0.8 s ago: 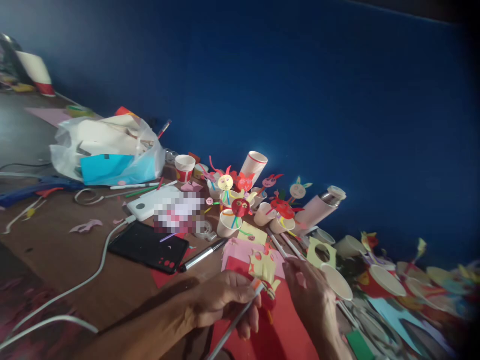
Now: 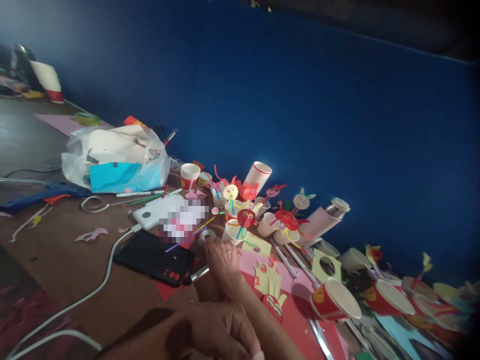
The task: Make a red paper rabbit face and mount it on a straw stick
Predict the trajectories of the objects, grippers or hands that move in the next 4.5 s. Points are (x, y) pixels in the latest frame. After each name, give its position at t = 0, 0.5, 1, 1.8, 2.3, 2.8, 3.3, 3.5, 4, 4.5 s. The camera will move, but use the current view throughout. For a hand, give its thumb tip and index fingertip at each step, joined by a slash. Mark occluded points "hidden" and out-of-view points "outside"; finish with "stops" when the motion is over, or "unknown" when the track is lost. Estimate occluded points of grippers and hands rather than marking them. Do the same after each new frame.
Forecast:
pale straw with an orange tip: (247, 352) (248, 359) (283, 317) hidden hidden (261, 317) (281, 294) (286, 302) (288, 303) (277, 303)
roll of clear tape: (207, 237) (254, 272) (298, 287) (325, 311) (317, 304) (312, 315) (314, 315) (321, 326) (324, 330) (310, 322)
left hand: outside (266, 331)/outside (298, 285)/(297, 294) (307, 318)/(310, 332) (295, 290)/(285, 299) (296, 295)/(280, 299) (305, 305)/(284, 301) (313, 320)/(293, 310) (316, 318)/(294, 308) (309, 323)/(292, 307)
right hand: (210, 244)/(209, 245) (256, 286)/(253, 278) (298, 305)/(291, 295) (317, 311)/(303, 289) (318, 303)/(304, 291) (315, 331)/(303, 288) (312, 320)/(304, 310) (320, 326)/(311, 327) (322, 339)/(310, 330) (305, 330)/(301, 331)

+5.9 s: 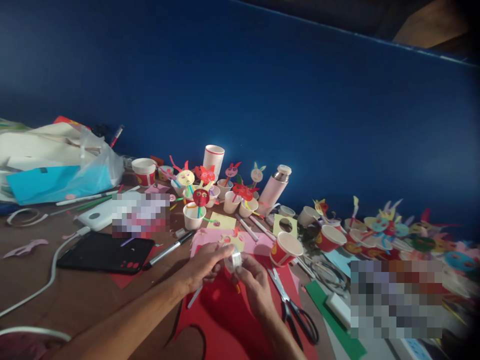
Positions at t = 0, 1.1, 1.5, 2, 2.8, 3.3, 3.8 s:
pale straw with an orange tip: (204, 281) (220, 254) (221, 253) (220, 253) (220, 253) (219, 254) (202, 281)
left hand: (233, 245)/(228, 259) (237, 251)/(232, 259) (236, 253)/(232, 258) (237, 257)/(232, 259) (237, 256)/(231, 259) (238, 254)/(231, 260) (234, 247)/(227, 261)

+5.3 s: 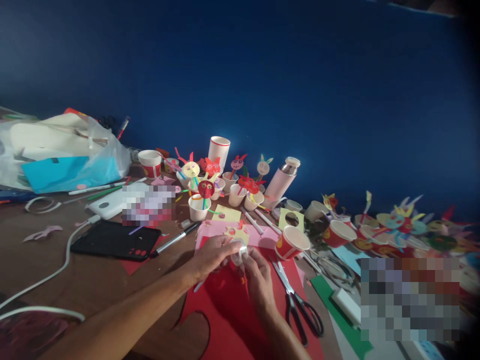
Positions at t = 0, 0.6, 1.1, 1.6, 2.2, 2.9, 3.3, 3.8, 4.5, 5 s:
right hand: (243, 256)/(239, 261) (245, 257)/(241, 249) (246, 259)/(240, 249) (244, 262)/(237, 255) (255, 251)/(248, 244) (250, 252)/(249, 247) (248, 253)/(247, 243) (244, 255)/(243, 247) stops

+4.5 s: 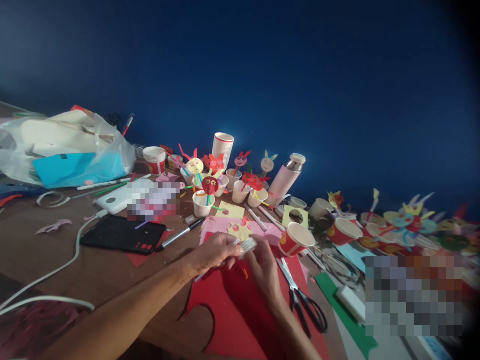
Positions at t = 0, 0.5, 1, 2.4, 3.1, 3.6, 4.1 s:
right hand: (249, 250)/(248, 241) (249, 250)/(247, 242) (250, 250)/(250, 244) (248, 249)/(248, 244) (248, 252)/(247, 242) (246, 251)/(245, 247) (245, 250)/(243, 249)

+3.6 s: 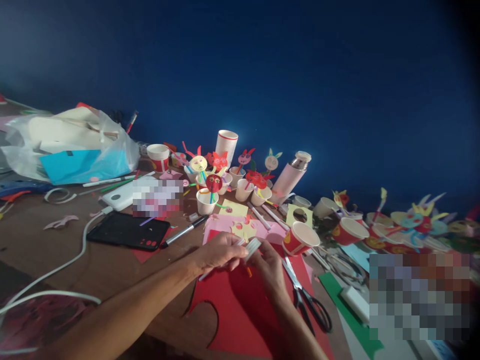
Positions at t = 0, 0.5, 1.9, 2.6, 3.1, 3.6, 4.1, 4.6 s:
pale straw with an orange tip: (221, 259) (224, 260) (237, 249) (235, 245) (237, 242) stops
left hand: (246, 253)/(245, 261) (248, 252)/(246, 262) (256, 253)/(258, 249) (252, 250)/(253, 232) (252, 247)/(252, 237) stops
right hand: (250, 250)/(249, 245) (249, 248)/(247, 248) (260, 245)/(251, 243) (260, 253)/(255, 252) (264, 256)/(259, 252) (267, 260)/(263, 258) (265, 260)/(259, 254) (264, 263)/(260, 256)

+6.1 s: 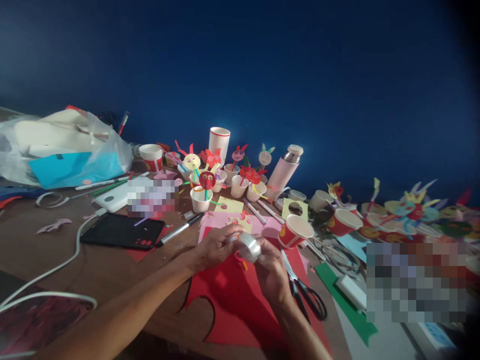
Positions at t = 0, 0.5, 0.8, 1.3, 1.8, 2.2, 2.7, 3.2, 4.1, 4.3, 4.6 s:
pale straw with an orange tip: (231, 238) (228, 237) (223, 249) (215, 221) (218, 239) (213, 250) (214, 250) (213, 252) stops
roll of clear tape: (249, 247) (248, 243) (245, 239) (248, 236) (239, 244) (237, 248) (237, 248) (236, 248) (237, 247) stops
left hand: (243, 243)/(246, 236) (244, 238)/(243, 238) (246, 237)/(247, 236) (231, 227)/(237, 222) (233, 242)/(234, 241) (231, 246)/(234, 245) (228, 245)/(234, 243) (228, 245)/(233, 243) (232, 249)/(235, 244) (228, 249)/(232, 244) (232, 247)/(234, 244)
right hand: (258, 258)/(251, 253) (255, 252)/(250, 248) (246, 254)/(244, 245) (254, 246)/(249, 232) (245, 251)/(243, 240) (244, 252)/(239, 244) stops

